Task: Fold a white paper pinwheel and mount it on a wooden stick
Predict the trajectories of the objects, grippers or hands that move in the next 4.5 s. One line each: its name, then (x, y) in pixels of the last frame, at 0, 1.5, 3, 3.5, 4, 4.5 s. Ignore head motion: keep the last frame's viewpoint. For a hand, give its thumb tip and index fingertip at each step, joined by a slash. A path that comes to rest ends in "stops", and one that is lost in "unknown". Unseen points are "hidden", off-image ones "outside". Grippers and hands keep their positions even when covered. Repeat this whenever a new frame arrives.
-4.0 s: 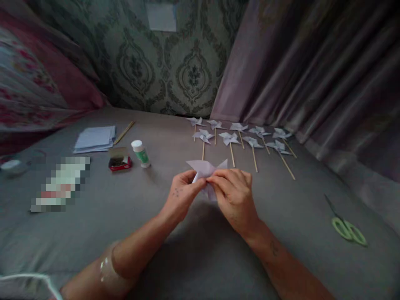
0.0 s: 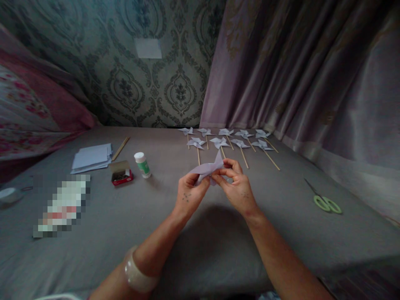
white paper pinwheel: (210, 168) (209, 179) stops
left hand: (213, 178)/(215, 171) (206, 183)/(210, 180) (212, 179)/(211, 175) (212, 179)/(210, 177) (211, 179)/(209, 179) (211, 179)/(210, 180)
right hand: (213, 173)/(212, 175) (206, 180)/(208, 180) (210, 176)/(212, 171) stops

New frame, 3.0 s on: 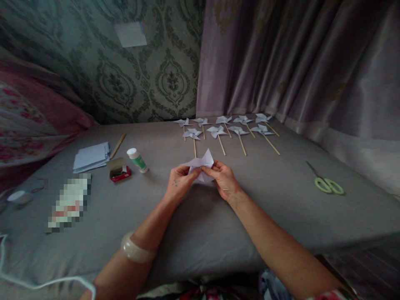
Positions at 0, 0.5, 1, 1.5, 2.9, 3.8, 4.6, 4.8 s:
white paper pinwheel: (202, 167) (202, 168) (202, 170) (202, 168) (194, 164) (200, 164) (195, 171) (195, 170)
left hand: (204, 170)/(203, 166) (203, 170)/(202, 167) (203, 170)/(202, 169) (203, 170)/(203, 171) (193, 162)/(194, 166) (188, 158)/(188, 170) (109, 157)/(109, 155) (113, 154)/(113, 153)
right hand: (201, 167)/(205, 161) (200, 168)/(204, 164) (200, 168)/(203, 165) (200, 168)/(203, 166) (193, 163)/(194, 162) (198, 163)/(202, 161) (194, 172)/(196, 170) (193, 171)/(195, 169)

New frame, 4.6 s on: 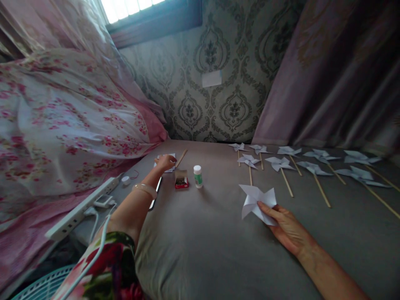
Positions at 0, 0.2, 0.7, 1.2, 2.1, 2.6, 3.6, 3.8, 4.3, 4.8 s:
white paper pinwheel: (258, 203) (257, 202) (257, 201) (258, 200) (260, 201) (292, 187) (326, 205) (327, 210) (326, 212) (328, 213)
wooden stick: (180, 159) (180, 159) (179, 151) (178, 141) (227, 158) (239, 179) (271, 217) (277, 221) (283, 227) (284, 227)
right hand: (256, 204)/(257, 201) (257, 203)/(256, 201) (257, 200)/(256, 201) (258, 198)/(257, 196) (261, 200)/(258, 198) (292, 192)/(288, 191) (309, 189)/(309, 194) (308, 191)/(308, 196) (311, 192)/(309, 198) (315, 194)/(313, 200)

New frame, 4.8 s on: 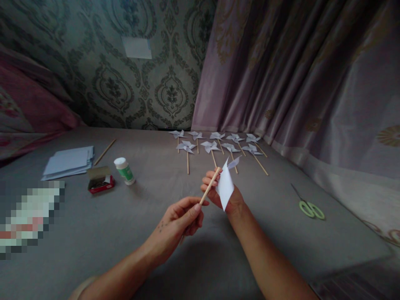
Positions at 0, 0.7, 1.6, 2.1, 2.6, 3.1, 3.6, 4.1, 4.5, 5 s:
white paper pinwheel: (226, 182) (225, 183) (208, 168) (201, 173) (200, 174) (198, 175) (200, 175) (196, 178) (195, 180) (190, 185)
wooden stick: (200, 204) (201, 204) (191, 205) (189, 207) (190, 206) (190, 207) (189, 208) (191, 215) (191, 218) (185, 220)
left hand: (203, 204)/(209, 205) (203, 205)/(209, 206) (198, 199)/(203, 197) (199, 198)/(200, 199) (198, 198)/(199, 200) (198, 197)/(198, 199) (194, 201)/(198, 199) (198, 203)/(200, 207) (197, 204)/(200, 208) (191, 206)/(186, 221)
right hand: (219, 170)/(219, 175) (217, 170)/(218, 175) (206, 170)/(205, 170) (198, 172)/(200, 175) (197, 173)/(199, 174) (196, 174)/(197, 176) (202, 169)/(200, 172) (194, 176)/(195, 178) (194, 177)/(195, 179) (192, 176)/(196, 193)

